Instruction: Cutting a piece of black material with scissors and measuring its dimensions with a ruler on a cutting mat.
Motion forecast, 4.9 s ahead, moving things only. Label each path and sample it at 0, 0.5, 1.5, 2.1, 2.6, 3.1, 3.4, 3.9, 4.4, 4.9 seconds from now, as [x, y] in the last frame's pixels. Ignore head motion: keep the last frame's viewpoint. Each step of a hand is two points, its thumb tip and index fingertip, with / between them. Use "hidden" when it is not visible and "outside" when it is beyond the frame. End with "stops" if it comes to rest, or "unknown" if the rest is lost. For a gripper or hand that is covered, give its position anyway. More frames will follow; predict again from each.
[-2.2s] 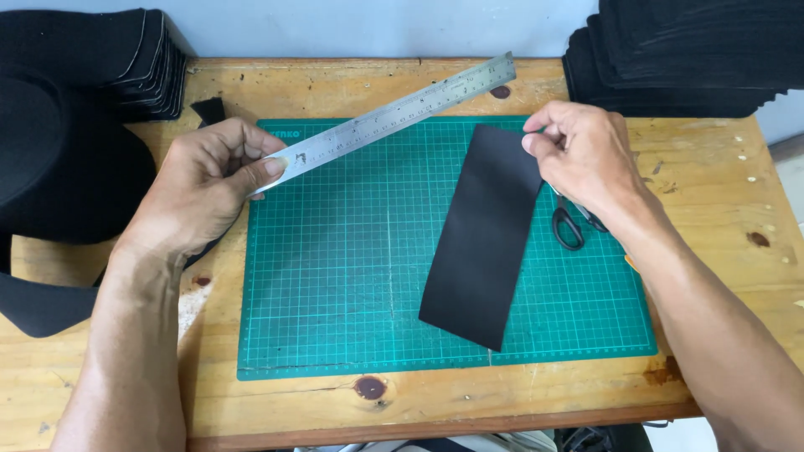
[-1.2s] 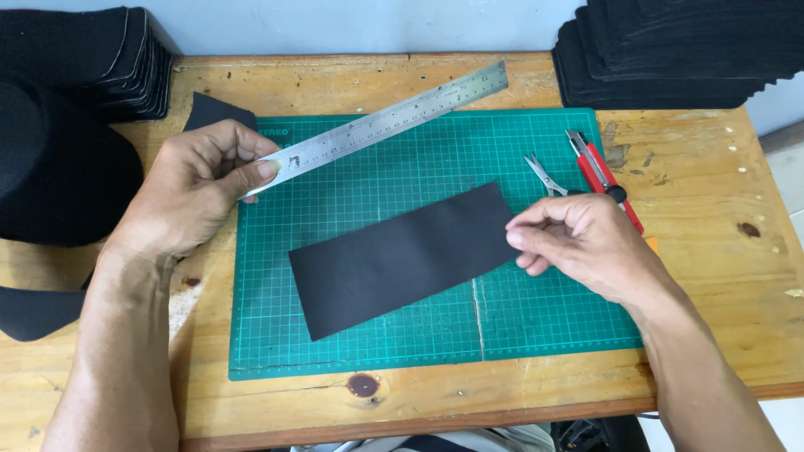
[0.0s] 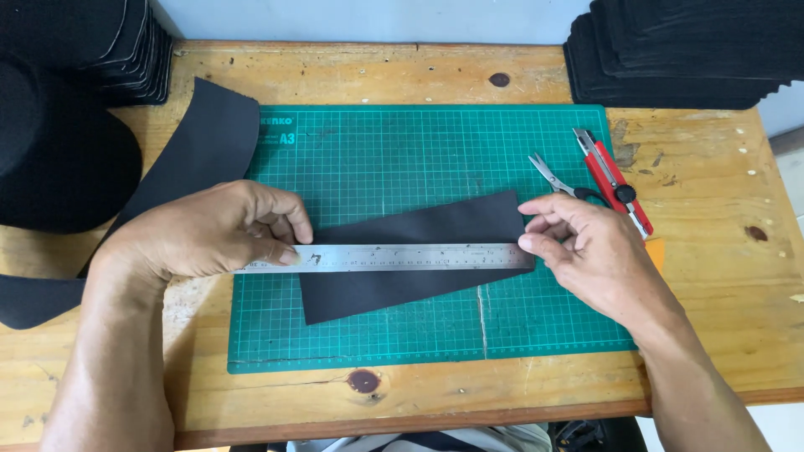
steel ruler: [383, 257] [374, 256] [374, 271] stops
black rectangular piece of material: [412, 259] [407, 238] stops
left hand: [298, 260]/[307, 262] [287, 263]/[292, 261] [282, 283]/[287, 284] [281, 293]/[285, 275] [277, 295]/[286, 274] [274, 294]/[286, 271] [276, 291]/[277, 285] [281, 288]/[282, 289] [273, 290]/[277, 277] [275, 296]/[284, 271]
right hand: [526, 241]/[519, 216] [523, 241]/[523, 224] [510, 247]/[500, 241] [508, 248]/[498, 235] [505, 247]/[497, 234] [503, 250]/[499, 239] stops

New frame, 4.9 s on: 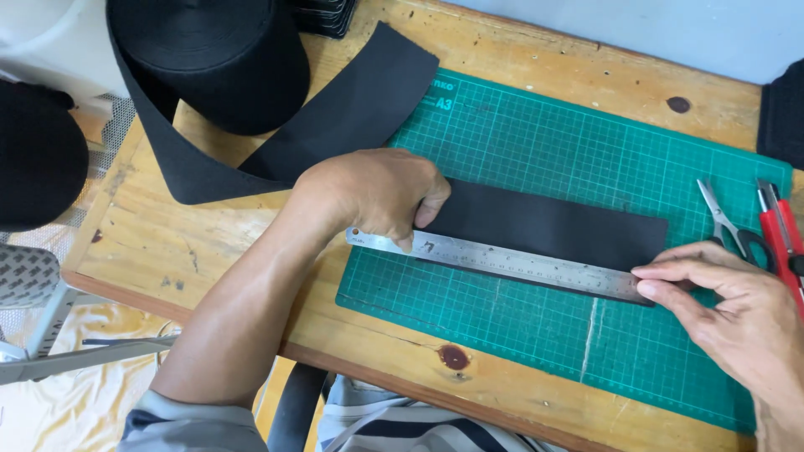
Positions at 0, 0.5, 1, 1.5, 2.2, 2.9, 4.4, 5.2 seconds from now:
steel ruler: [495, 260] [494, 259] [499, 259] [533, 265] [542, 266] [559, 225] [647, 140] [647, 140]
black rectangular piece of material: [543, 237] [543, 237] [543, 237] [543, 237] [543, 237] [543, 237] [587, 173] [621, 160]
left hand: [399, 250]/[414, 229] [399, 252]/[414, 229] [398, 244]/[413, 227] [412, 243]/[415, 241] [409, 248]/[414, 239] [450, 200]/[444, 211] [505, 150]/[521, 146] [483, 133]/[504, 69]
right hand: [641, 282]/[636, 270] [643, 282]/[637, 269] [647, 282]/[639, 268] [665, 278]/[644, 272] [665, 284]/[664, 282] [700, 255]/[724, 246] [735, 241]/[717, 229] [733, 249]/outside

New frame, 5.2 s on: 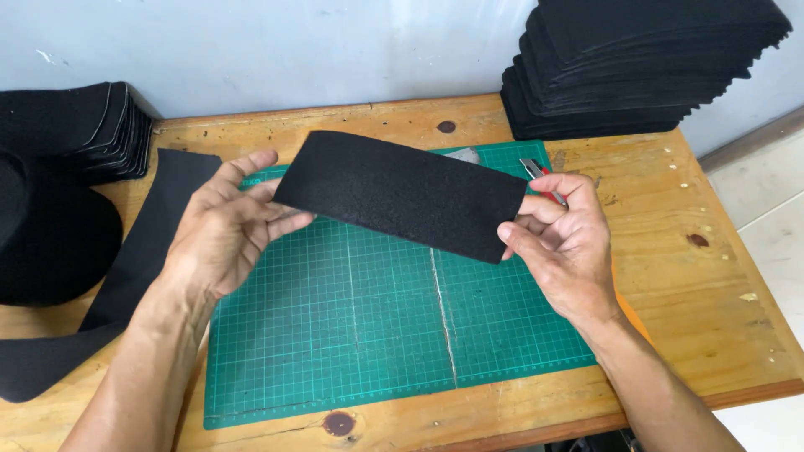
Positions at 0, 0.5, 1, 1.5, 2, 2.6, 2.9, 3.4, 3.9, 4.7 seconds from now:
black rectangular piece of material: [402, 192] [400, 221] [395, 218] [403, 216] [404, 218] [403, 217] [401, 218] [396, 219] [397, 219] [400, 224]
left hand: [277, 217]/[276, 159] [296, 224]/[289, 203] [295, 223]/[290, 204] [294, 224]/[296, 204] [295, 228]/[294, 209] [294, 227]/[288, 211] [288, 228]/[294, 205] [286, 228]/[291, 207] [285, 228]/[290, 206] [294, 231]/[282, 218]
right hand: [502, 229]/[537, 191] [509, 227]/[521, 197] [522, 214]/[518, 191] [524, 212]/[522, 187] [514, 215]/[520, 189] [520, 211]/[519, 189] [522, 214]/[518, 187] [521, 216]/[514, 189] [521, 216]/[515, 189] [506, 225]/[513, 192]

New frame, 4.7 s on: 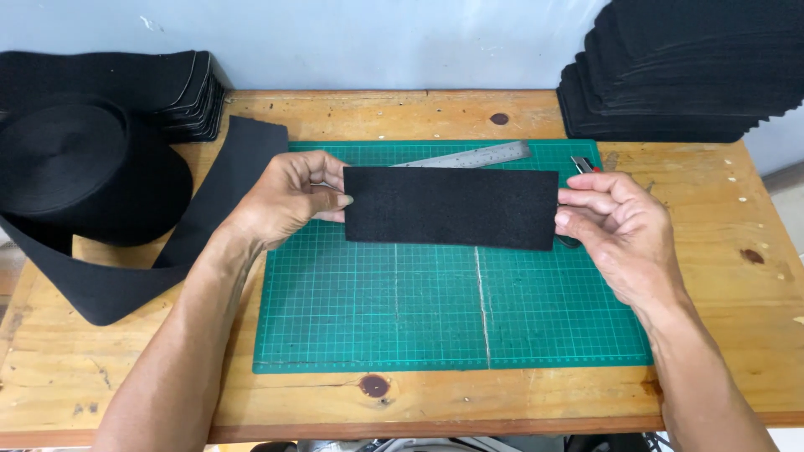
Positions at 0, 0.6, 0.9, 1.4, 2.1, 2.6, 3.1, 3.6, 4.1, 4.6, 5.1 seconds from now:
steel ruler: [442, 161] [442, 161] [442, 161] [442, 161] [413, 174] [411, 213] [405, 235] [409, 230] stops
black rectangular piece of material: [451, 207] [450, 227] [450, 213] [443, 248] [433, 267] stops
left hand: [351, 203]/[342, 189] [340, 221]/[360, 178] [337, 211]/[354, 179] [348, 238]/[295, 234] [341, 200]/[343, 202] [322, 220]/[324, 224] [323, 240]/[331, 233] [315, 221]/[330, 225] stops
right hand: [557, 217]/[568, 186] [552, 229]/[551, 205] [558, 233]/[548, 206] [530, 259]/[557, 277] [524, 273]/[555, 290] [572, 198]/[550, 197] [530, 238]/[522, 225] [513, 253]/[514, 221] [513, 251]/[520, 217] [516, 245]/[523, 213] [517, 245]/[524, 214]

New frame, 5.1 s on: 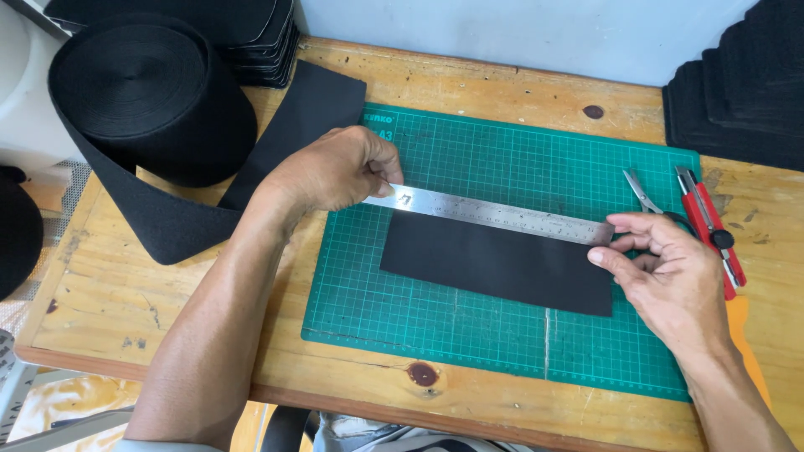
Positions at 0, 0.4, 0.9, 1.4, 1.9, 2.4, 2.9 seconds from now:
right hand: [594, 253]/[609, 221] [596, 256]/[613, 218] [598, 274]/[618, 217] [699, 238]/[704, 203] [708, 238]/[715, 203] [697, 233]/[705, 206] [678, 233]/[690, 210]

